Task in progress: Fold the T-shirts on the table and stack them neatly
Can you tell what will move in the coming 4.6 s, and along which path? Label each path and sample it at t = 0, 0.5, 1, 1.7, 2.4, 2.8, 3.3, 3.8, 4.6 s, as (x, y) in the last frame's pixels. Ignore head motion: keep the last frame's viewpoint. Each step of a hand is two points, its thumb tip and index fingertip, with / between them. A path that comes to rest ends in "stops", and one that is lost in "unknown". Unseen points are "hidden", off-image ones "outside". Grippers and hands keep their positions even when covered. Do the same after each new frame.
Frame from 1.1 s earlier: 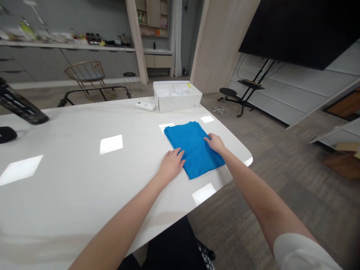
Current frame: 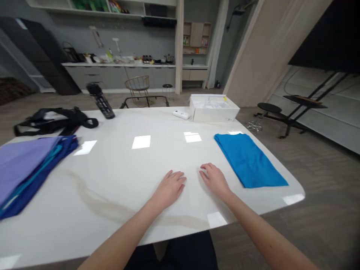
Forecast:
lavender printed T-shirt: (22, 162) (22, 162) outside (25, 173) (146, 166) (148, 171) (152, 161) (141, 163) (138, 171)
left hand: (182, 185)/(187, 181) (79, 182)/(84, 175) (5, 185)/(0, 183) (53, 194)/(55, 186) (135, 172)/(138, 170) (133, 174)/(133, 168) (148, 163)/(149, 155) (124, 187)/(129, 187) (141, 157)/(144, 157)
right hand: (202, 171)/(200, 169) (131, 176)/(134, 175) (95, 183)/(97, 182) (74, 174)/(63, 173) (182, 168)/(180, 162) (161, 165)/(164, 159) (165, 160)/(167, 159) (150, 176)/(154, 175) (150, 178)/(154, 174)

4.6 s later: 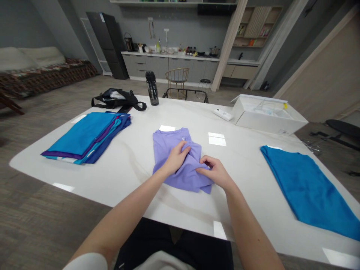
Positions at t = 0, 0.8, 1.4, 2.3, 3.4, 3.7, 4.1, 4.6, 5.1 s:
lavender printed T-shirt: (179, 160) (170, 178) (184, 176) (179, 174) (184, 168) (185, 170) (187, 155) (187, 149) (187, 149)
left hand: (190, 150)/(191, 150) (158, 174)/(159, 169) (168, 140)/(170, 140) (169, 157)/(169, 148) (171, 143)/(169, 137) (175, 137)/(170, 131) (179, 125)/(175, 120) (174, 126)/(172, 121) (153, 121)/(150, 120)
right hand: (196, 172)/(199, 169) (186, 171)/(181, 166) (209, 172)/(209, 174) (180, 159)/(184, 153) (208, 143)/(208, 139) (195, 139)/(199, 134) unknown

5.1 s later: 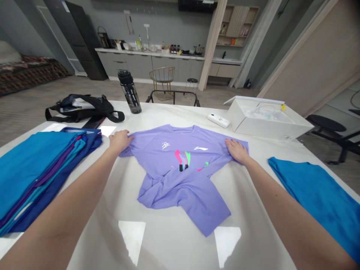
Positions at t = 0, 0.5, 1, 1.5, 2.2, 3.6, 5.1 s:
lavender printed T-shirt: (182, 169) (183, 164) (184, 162) (183, 182) (179, 193) (176, 209) (181, 214)
left hand: (134, 136)/(130, 134) (130, 125)/(127, 123) (180, 176)/(180, 165) (152, 233)/(154, 229) outside outside outside
right hand: (227, 141)/(227, 139) (221, 143)/(226, 137) (199, 177)/(201, 171) outside/(201, 269) (227, 231)/(216, 213) outside outside

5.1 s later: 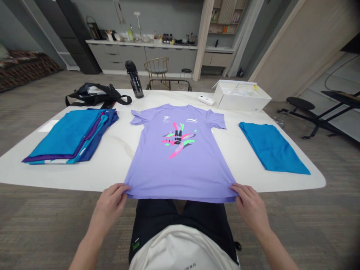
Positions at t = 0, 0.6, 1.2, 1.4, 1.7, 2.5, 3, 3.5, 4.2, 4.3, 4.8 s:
left hand: (126, 192)/(130, 189) (136, 144)/(138, 140) (143, 122)/(139, 120) (145, 120)/(140, 118) (166, 111)/(163, 109) (159, 103)/(160, 102) (154, 110)/(153, 108) (170, 113)/(168, 109) (177, 138)/(176, 132) (173, 140)/(172, 133) (173, 158)/(172, 147)
right hand: (238, 194)/(230, 189) (219, 151)/(219, 152) (219, 121)/(220, 121) (218, 118)/(219, 120) (193, 112)/(194, 111) (197, 103)/(199, 103) (209, 110)/(214, 109) (189, 112)/(192, 109) (191, 136)/(192, 131) (197, 138)/(198, 132) (191, 154)/(193, 144)

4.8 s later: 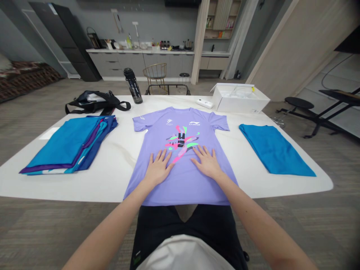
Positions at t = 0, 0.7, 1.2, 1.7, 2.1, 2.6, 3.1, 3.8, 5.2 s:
left hand: (173, 164)/(172, 152) (180, 191)/(182, 174) (167, 119)/(162, 115) (155, 115)/(148, 113) (171, 114)/(167, 111) (171, 111)/(168, 108) (164, 114)/(160, 111) unknown
right hand: (191, 159)/(193, 148) (202, 183)/(200, 167) (198, 115)/(203, 112) (209, 112)/(215, 111) (184, 114)/(189, 110) (186, 108)/(189, 105) (190, 111)/(192, 109) (204, 110)/(209, 110) (228, 180)/(221, 175)

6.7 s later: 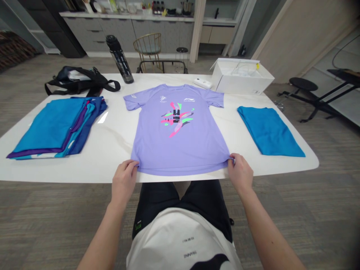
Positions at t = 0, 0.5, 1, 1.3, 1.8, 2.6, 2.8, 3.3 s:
left hand: (135, 167)/(139, 163) (125, 167)/(129, 163) (128, 168)/(132, 163) (129, 172)/(134, 169) (163, 125)/(165, 125) (191, 87)/(191, 87) (190, 84)/(191, 85) (175, 77)/(177, 86)
right hand: (231, 159)/(230, 157) (238, 163)/(233, 157) (234, 162)/(231, 158) (232, 166)/(230, 163) (221, 123)/(221, 124) (219, 94)/(222, 96) (221, 85)/(222, 87) (174, 73)/(175, 76)

